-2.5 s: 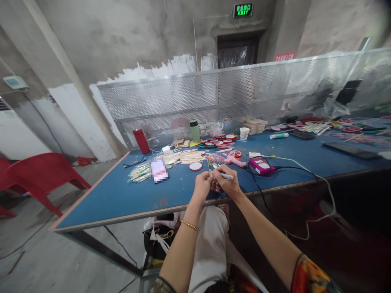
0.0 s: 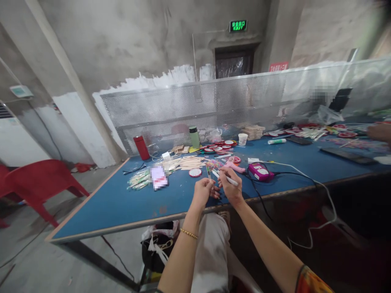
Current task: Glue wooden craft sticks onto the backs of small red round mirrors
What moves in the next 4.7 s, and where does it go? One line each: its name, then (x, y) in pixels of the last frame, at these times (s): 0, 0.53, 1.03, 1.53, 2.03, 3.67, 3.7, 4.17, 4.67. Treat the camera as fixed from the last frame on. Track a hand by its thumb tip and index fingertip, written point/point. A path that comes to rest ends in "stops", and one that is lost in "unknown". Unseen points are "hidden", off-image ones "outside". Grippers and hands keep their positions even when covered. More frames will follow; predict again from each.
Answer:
wooden craft stick with green coloring: (208, 173) (207, 174) (196, 170) (202, 172) (203, 173) (204, 169) (204, 168) (206, 170) (207, 177)
grey-white marker pen: (231, 181) (234, 176) (214, 169) (222, 175) stops
left hand: (217, 180)/(215, 183) (215, 179)/(210, 182) (204, 176)/(202, 180) (207, 176)/(206, 182) (207, 177)/(207, 182) (209, 176)/(208, 183) (209, 176)/(208, 183) (211, 176)/(207, 178) (208, 183)/(207, 178)
right hand: (220, 171)/(218, 171) (225, 181)/(224, 168) (217, 169)/(214, 167) (213, 166)/(216, 171) (221, 175)/(221, 174) (211, 152)/(212, 149) (210, 152)/(211, 148) (221, 172)/(221, 173) unknown

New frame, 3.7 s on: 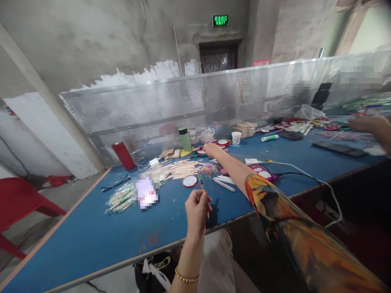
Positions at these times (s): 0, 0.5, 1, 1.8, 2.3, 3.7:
wooden craft stick with green coloring: (202, 181) (205, 183) (206, 189) (205, 194) (205, 198) (205, 198)
grey-white marker pen: (224, 185) (224, 185) (224, 185) (217, 191) (222, 193) (225, 195)
left hand: (208, 189)/(207, 196) (210, 188)/(205, 189) (206, 194)/(204, 188) (215, 177)/(215, 185) (225, 195)/(227, 197) (227, 198)/(230, 202)
right hand: (204, 155)/(205, 151) (219, 179)/(219, 179) unknown

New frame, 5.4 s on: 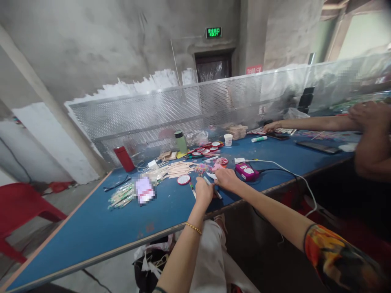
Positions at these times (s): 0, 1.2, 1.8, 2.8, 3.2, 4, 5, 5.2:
white marker pen: hidden (188, 160) (200, 162) (211, 174) (216, 179) (216, 179) (216, 179) hidden
pink hot glue gun: (219, 165) (219, 165) (219, 165) (219, 165) (219, 165) (218, 166) (222, 173) (213, 180)
right hand: (216, 179)/(217, 177) (204, 157)/(204, 156) (201, 151)/(201, 151) (215, 170)/(218, 169) (227, 149)/(230, 151) (223, 169)/(222, 166) (219, 174)/(219, 183) (212, 184)/(216, 194)

